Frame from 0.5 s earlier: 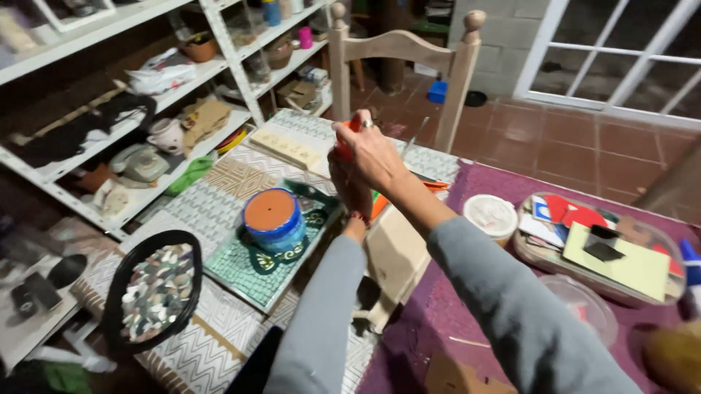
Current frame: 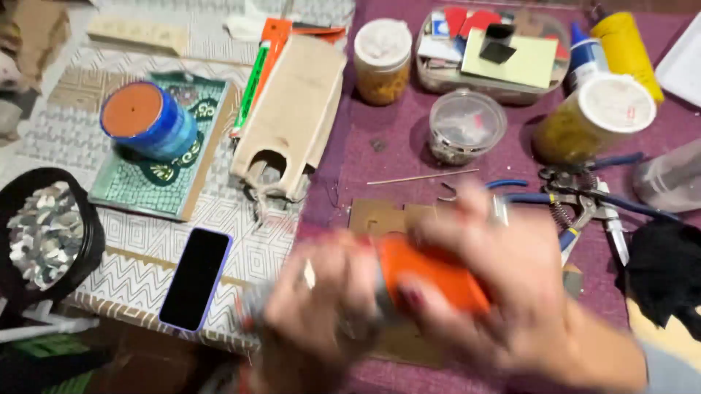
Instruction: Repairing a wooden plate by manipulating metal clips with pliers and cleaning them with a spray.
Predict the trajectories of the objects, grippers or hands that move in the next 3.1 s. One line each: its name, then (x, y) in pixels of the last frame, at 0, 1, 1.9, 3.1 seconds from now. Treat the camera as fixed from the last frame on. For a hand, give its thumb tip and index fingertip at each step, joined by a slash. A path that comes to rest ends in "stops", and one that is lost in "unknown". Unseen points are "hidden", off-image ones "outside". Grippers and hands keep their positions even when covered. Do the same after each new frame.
silver and orange spray can: (312, 293) (379, 308) (497, 336) (488, 354)
orange spray can cap: hidden (537, 288) (559, 272) (559, 272)
thin red spray straw: hidden (457, 256) hidden (592, 314)
left hand: (367, 252)/(362, 225) (402, 320)/(392, 268) (518, 307)/(514, 242) (461, 318)/(485, 276)
right hand: (405, 264)/(412, 205) (491, 282)/(500, 247) (514, 242)/(507, 238) (565, 300)/(570, 255)

